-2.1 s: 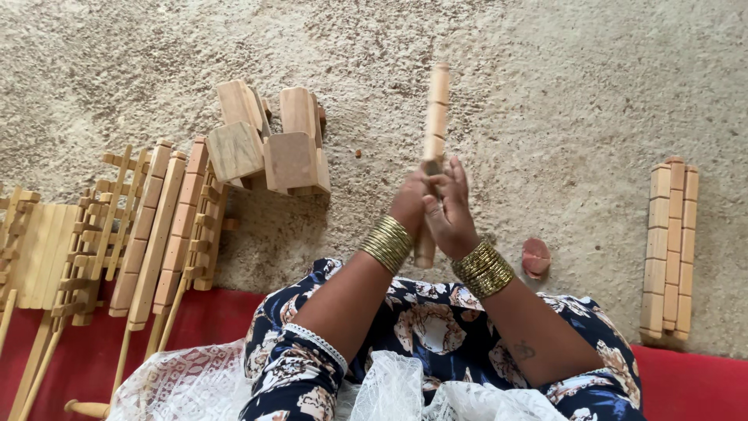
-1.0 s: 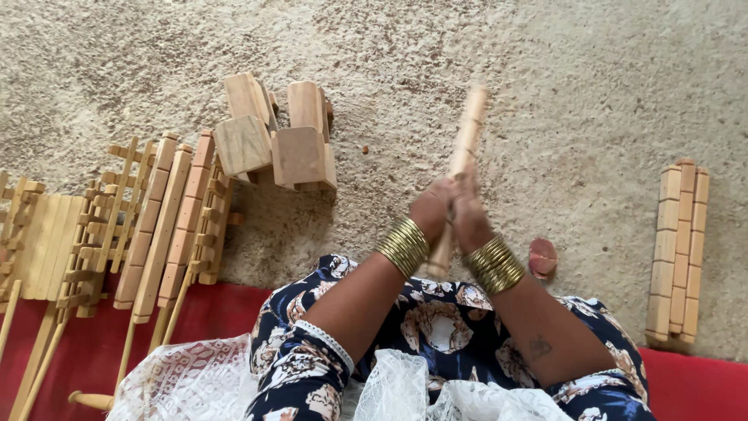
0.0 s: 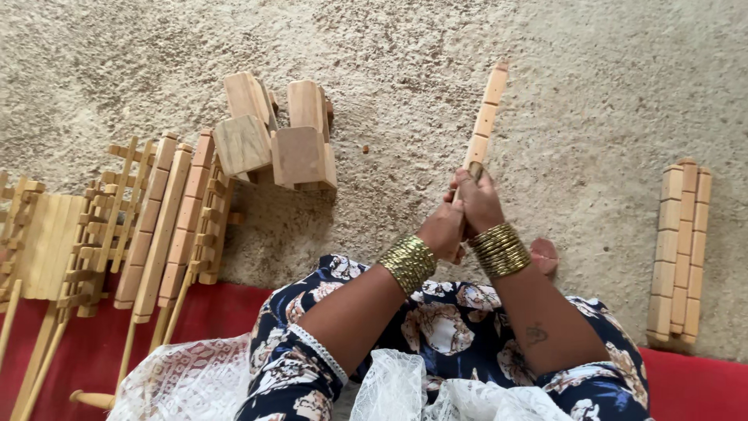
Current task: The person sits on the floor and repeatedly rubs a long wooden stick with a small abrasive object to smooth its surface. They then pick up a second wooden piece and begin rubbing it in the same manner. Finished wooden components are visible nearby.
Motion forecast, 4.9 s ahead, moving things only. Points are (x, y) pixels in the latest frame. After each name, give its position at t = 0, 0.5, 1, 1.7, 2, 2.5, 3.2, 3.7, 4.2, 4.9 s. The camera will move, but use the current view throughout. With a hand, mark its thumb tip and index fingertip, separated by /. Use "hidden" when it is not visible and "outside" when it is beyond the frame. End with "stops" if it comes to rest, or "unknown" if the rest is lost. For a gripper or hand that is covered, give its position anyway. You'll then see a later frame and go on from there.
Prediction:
long notched wooden stick: (475, 161) (530, 196) (510, 191) (481, 175) (535, 214) (454, 158) (376, 148) (387, 139) (391, 136) (378, 134)
small reddish sandpaper piece: (476, 171) hidden hidden hidden (582, 170) hidden hidden hidden hidden hidden
left hand: (460, 199)/(468, 222) (501, 245)/(495, 253) (488, 225)/(493, 246) (464, 211)/(469, 229) (494, 233)/(496, 264) (446, 178)/(451, 191) (355, 133)/(381, 136) (374, 142)/(404, 151) (389, 160)/(403, 159) (387, 163)/(402, 164)
right hand: (459, 167)/(454, 171) (556, 147)/(552, 147) (530, 145)/(527, 141) (466, 174)/(489, 160) (603, 143)/(586, 151) (441, 185)/(464, 162) (413, 227)/(403, 210) (401, 227)/(400, 214) (427, 188)/(419, 178) (431, 192)/(435, 178)

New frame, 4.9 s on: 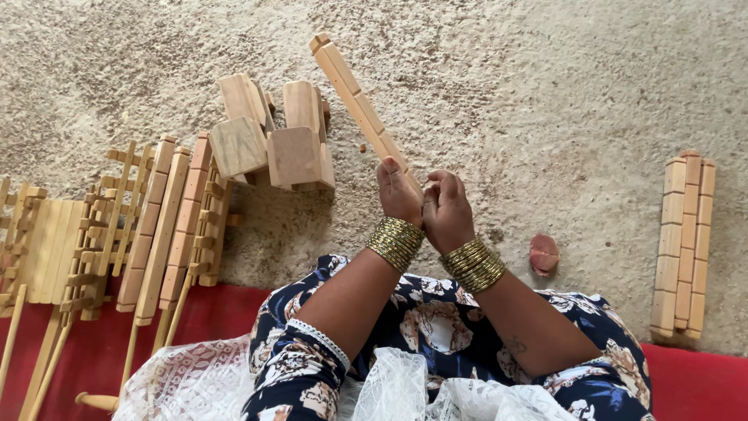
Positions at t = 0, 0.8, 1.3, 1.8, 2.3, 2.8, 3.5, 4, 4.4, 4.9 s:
long notched wooden stick: (376, 132) (363, 130) (362, 130) (369, 130) (351, 128) (323, 133) (371, 138) (403, 146) (408, 150) (415, 154)
small reddish sandpaper piece: hidden (433, 192) (432, 195) (438, 192) (429, 192) (423, 209) (430, 193) (418, 199) (428, 201) (428, 203)
left hand: (386, 161)/(401, 162) (376, 159)/(390, 160) (374, 159)/(390, 159) (379, 159)/(395, 160) (364, 153)/(381, 151) (326, 148)/(343, 138) (363, 139)/(389, 145) (398, 140)/(407, 142) (405, 142)/(415, 152) (413, 144)/(421, 155)
right hand: (430, 190)/(434, 175) (427, 193)/(428, 191) (421, 198)/(422, 198) (427, 187)/(427, 190) (426, 198)/(423, 194) (421, 201)/(419, 195) (426, 198)/(422, 196) (427, 198)/(420, 200) (433, 200)/(426, 198) (435, 205)/(426, 199)

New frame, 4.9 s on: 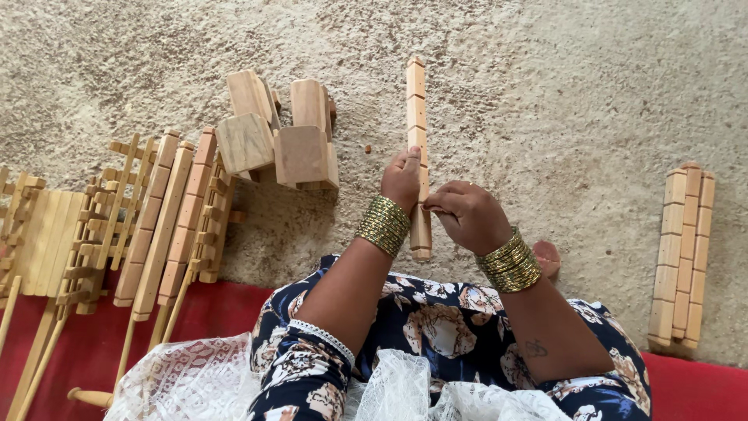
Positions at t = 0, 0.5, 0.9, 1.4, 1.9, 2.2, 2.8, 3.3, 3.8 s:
long notched wooden stick: (418, 157) (412, 155) (420, 159) (413, 155) (415, 151) (444, 169) (454, 191) (491, 215) (453, 192)
small reddish sandpaper piece: (431, 206) (436, 203) (417, 225) (426, 216) (444, 198) (457, 189) (481, 172) (499, 158) (455, 165)
left hand: (416, 147)/(424, 159) (406, 147)/(418, 157) (415, 147)/(423, 160) (406, 147)/(416, 156) (406, 141)/(418, 152) (439, 168)/(447, 180) (445, 187)/(457, 184) (499, 216)/(498, 217) (464, 192)/(461, 184)
right hand: (438, 208)/(429, 203) (438, 206)/(433, 201) (425, 225)/(415, 223) (433, 215)/(426, 213) (445, 195)/(444, 196) (440, 183)/(443, 157) (447, 178)/(449, 155) (531, 151)/(518, 143) (465, 173)/(456, 161)

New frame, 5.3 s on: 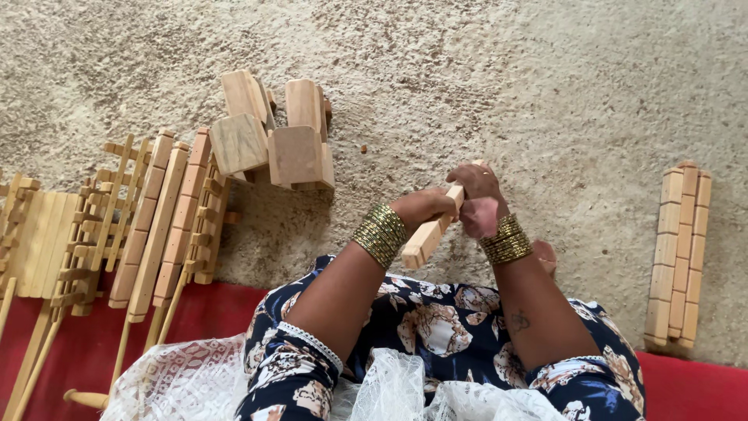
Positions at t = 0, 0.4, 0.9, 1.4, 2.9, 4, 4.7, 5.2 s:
long notched wooden stick: (444, 213) (452, 187) (418, 157) (423, 161) (414, 168) (421, 179) stops
small reddish sandpaper piece: (479, 216) (439, 242) (436, 238) (482, 178) (461, 173) (443, 185) hidden hidden
left hand: (454, 212)/(456, 212) (443, 164)/(465, 172) (436, 148)/(436, 149) (425, 148)/(424, 147) (417, 173)/(413, 155) (434, 184)/(428, 172) stops
right hand: (443, 195)/(449, 174) (450, 177)/(463, 160) (439, 237)/(445, 229) (492, 172)/(482, 166) (463, 187)/(471, 163) (434, 196)/(443, 159) (443, 189)/(446, 179) (449, 192)/(452, 179)

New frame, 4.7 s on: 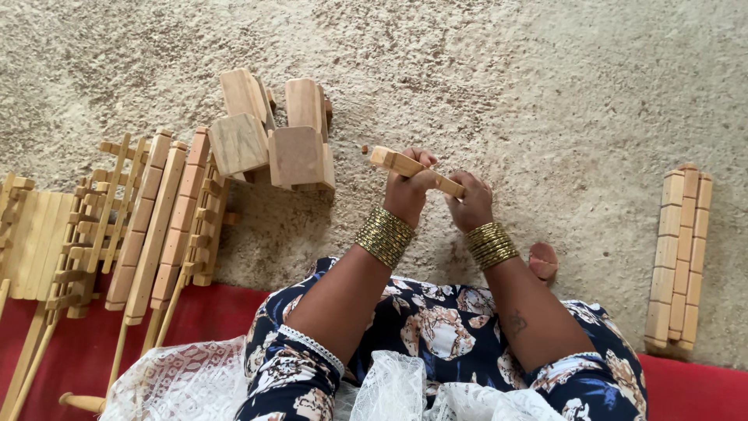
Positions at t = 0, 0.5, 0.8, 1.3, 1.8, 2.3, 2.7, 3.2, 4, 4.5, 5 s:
right hand: (444, 190)/(446, 179) (449, 193)/(452, 179) (434, 186)/(439, 159) (460, 188)/(452, 169) (464, 193)/(457, 169) (454, 194)/(445, 153) (456, 195)/(459, 160) (445, 198)/(452, 157) (463, 193)/(464, 168) (432, 189)/(437, 160) (454, 193)/(454, 175)

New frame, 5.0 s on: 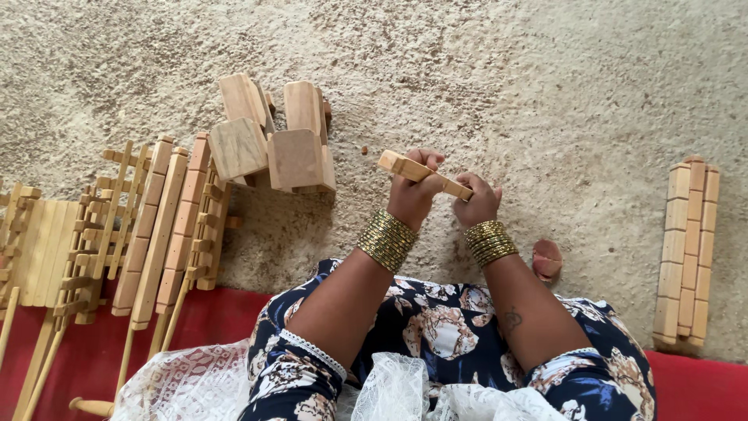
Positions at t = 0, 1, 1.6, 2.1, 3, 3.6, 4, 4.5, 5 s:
long notched wooden stick: (425, 175) (415, 175) (413, 172) (456, 183) (457, 184) (458, 184) (450, 175) (440, 169) (435, 175)
left hand: (438, 180)/(433, 171) (435, 174)/(426, 165) (436, 162)/(435, 162) (487, 191)/(488, 181) (478, 199)/(477, 194) (479, 198)/(478, 194) (472, 185)/(462, 182) (463, 175)/(452, 174) (463, 171)/(453, 183)
right hand: (456, 192)/(456, 174) (442, 181)/(434, 162) (473, 191)/(467, 177) (496, 200)/(496, 190) (480, 205)/(480, 196) (482, 205)/(480, 196) (477, 194)/(466, 182) (480, 197)/(474, 186) (484, 191)/(478, 173)

